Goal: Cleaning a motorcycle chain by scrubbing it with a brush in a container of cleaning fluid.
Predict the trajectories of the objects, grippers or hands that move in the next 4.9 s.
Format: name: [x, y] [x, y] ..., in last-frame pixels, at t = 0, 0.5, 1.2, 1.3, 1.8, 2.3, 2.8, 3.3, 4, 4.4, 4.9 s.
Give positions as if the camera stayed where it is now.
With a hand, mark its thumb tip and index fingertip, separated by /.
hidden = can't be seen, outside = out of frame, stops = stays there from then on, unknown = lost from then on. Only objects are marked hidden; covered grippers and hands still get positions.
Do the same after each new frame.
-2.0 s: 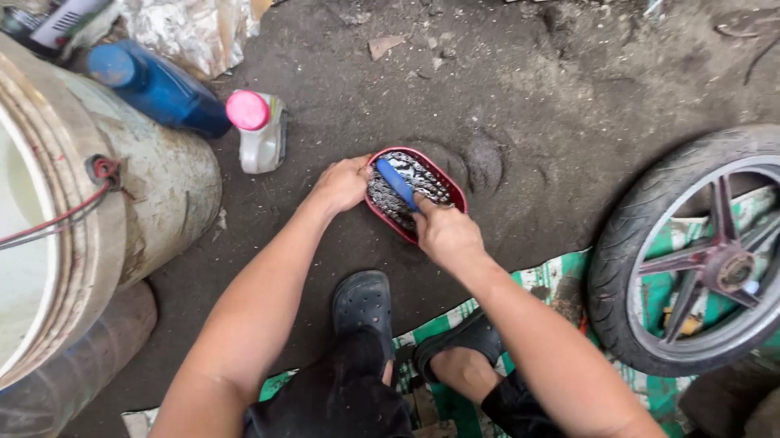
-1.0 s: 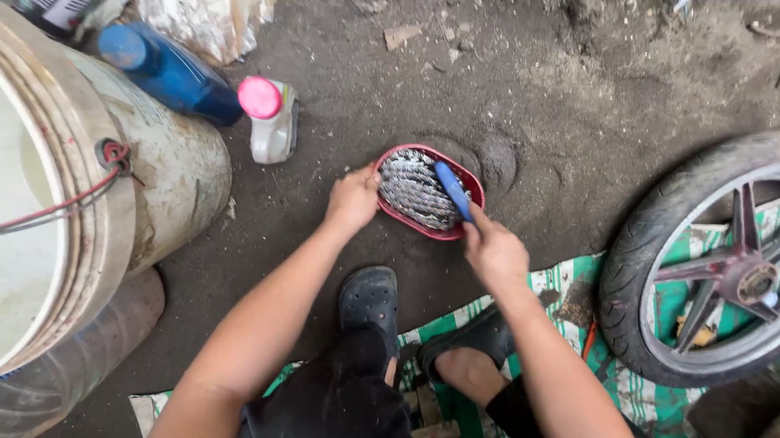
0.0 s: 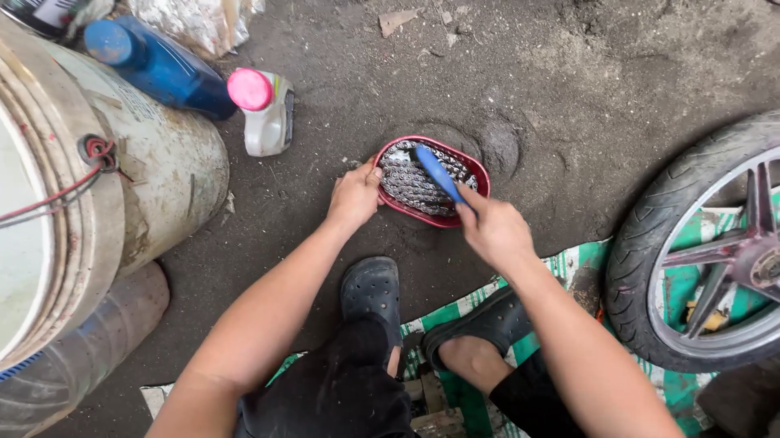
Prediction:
blue scrub brush: [440, 176] [411, 188] [436, 191] [447, 175] [459, 176] [422, 174] [439, 170] [457, 185] [456, 190] [448, 184] [443, 175]
left hand: [375, 171]/[384, 169] [380, 172]/[389, 172] [379, 172]/[388, 177] [379, 172]/[388, 175] [378, 172]/[386, 167] [378, 173]/[384, 168] [378, 173]/[385, 175] [402, 188]/[390, 161] [373, 182]/[378, 159] stops
right hand: [460, 212]/[456, 191] [444, 220]/[434, 198] [474, 214]/[462, 191] [476, 214]/[463, 188] [479, 218]/[469, 194] [445, 206]/[442, 184] [460, 211]/[458, 190] [468, 222]/[471, 204] [467, 229]/[470, 207] [460, 221]/[460, 198] [440, 222]/[444, 201]

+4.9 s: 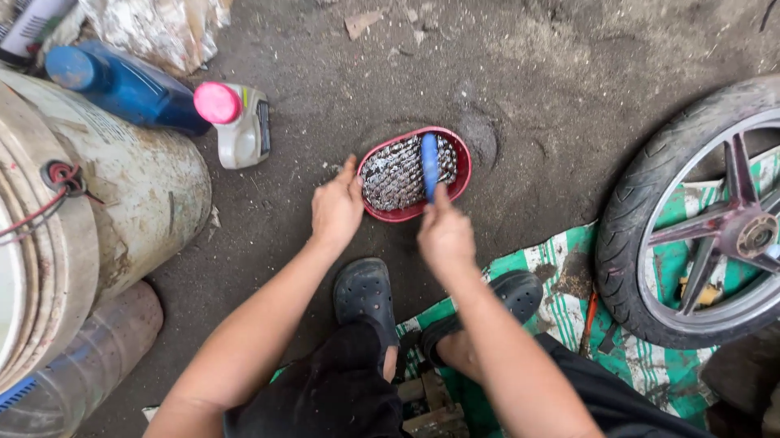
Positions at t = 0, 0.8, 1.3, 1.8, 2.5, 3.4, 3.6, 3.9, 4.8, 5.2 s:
blue scrub brush: [430, 167] [401, 201] [444, 162] [442, 160] [428, 178] [445, 160] [441, 167] [418, 161] [404, 168] [414, 154]
coiled metal motorcycle chain: [406, 173] [425, 172] [418, 176] [418, 176] [417, 172] [418, 176] [411, 176] [411, 173] stops
left hand: [357, 183]/[355, 164] [381, 213]/[376, 192] [380, 214]/[373, 194] [387, 217]/[378, 196] [383, 179]/[376, 157] [383, 188]/[388, 167] [377, 203]/[378, 182] [385, 200]/[379, 179] [381, 171]/[381, 134] [381, 170]/[380, 133]
right hand: [429, 214]/[433, 193] [416, 234]/[415, 214] [442, 214]/[444, 194] [443, 204]/[445, 184] [433, 223]/[436, 202] [445, 199]/[451, 182] [443, 203]/[449, 186] [428, 201]/[432, 183] [424, 206]/[421, 185] [430, 201]/[427, 180]

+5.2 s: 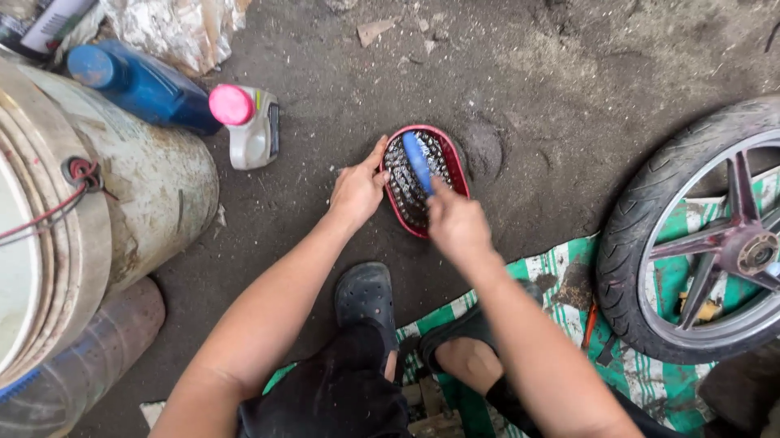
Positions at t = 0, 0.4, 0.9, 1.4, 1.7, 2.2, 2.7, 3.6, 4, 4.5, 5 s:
blue scrub brush: [419, 163] [425, 182] [441, 198] [449, 191] [431, 178] [436, 191] [418, 173] [406, 183] [423, 157] [425, 164] [448, 187]
left hand: [386, 178]/[386, 141] [384, 179]/[386, 142] [383, 179]/[385, 144] [384, 176]/[386, 140] [383, 175]/[385, 141] [384, 174]/[388, 140] [381, 169]/[383, 136] [382, 173]/[385, 138] [383, 171]/[386, 136] [381, 172]/[384, 137] [393, 163]/[395, 131]
right hand: [433, 210]/[431, 189] [444, 219]/[441, 195] [455, 234]/[455, 211] [455, 227]/[457, 205] [445, 216]/[446, 193] [453, 217]/[449, 195] [438, 214]/[436, 193] [438, 215]/[429, 193] [448, 198]/[441, 180] [442, 206]/[439, 184] [457, 228]/[458, 207]

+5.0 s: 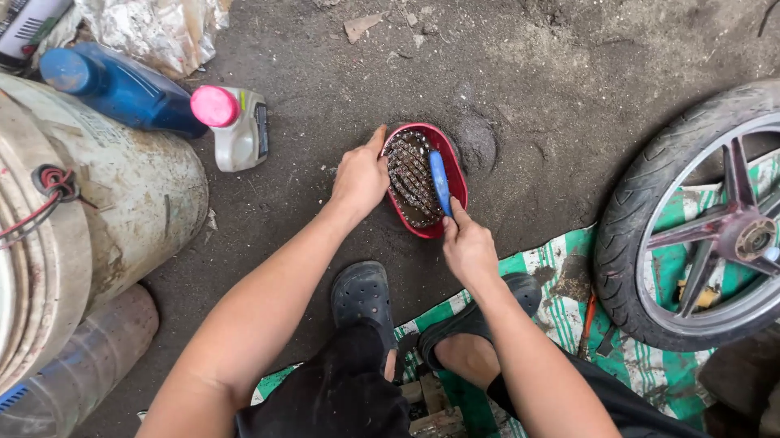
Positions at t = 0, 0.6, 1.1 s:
blue scrub brush: [440, 183] [414, 158] [436, 178]
red oval plastic tub: [424, 180] [409, 167] [420, 181]
coiled metal motorcycle chain: [413, 178] [400, 165] [412, 178]
left hand: [381, 159]/[384, 127] [357, 154]/[365, 130] [368, 179]/[366, 153]
right hand: [450, 224]/[451, 202] [425, 200]/[428, 179] [448, 215]/[446, 194]

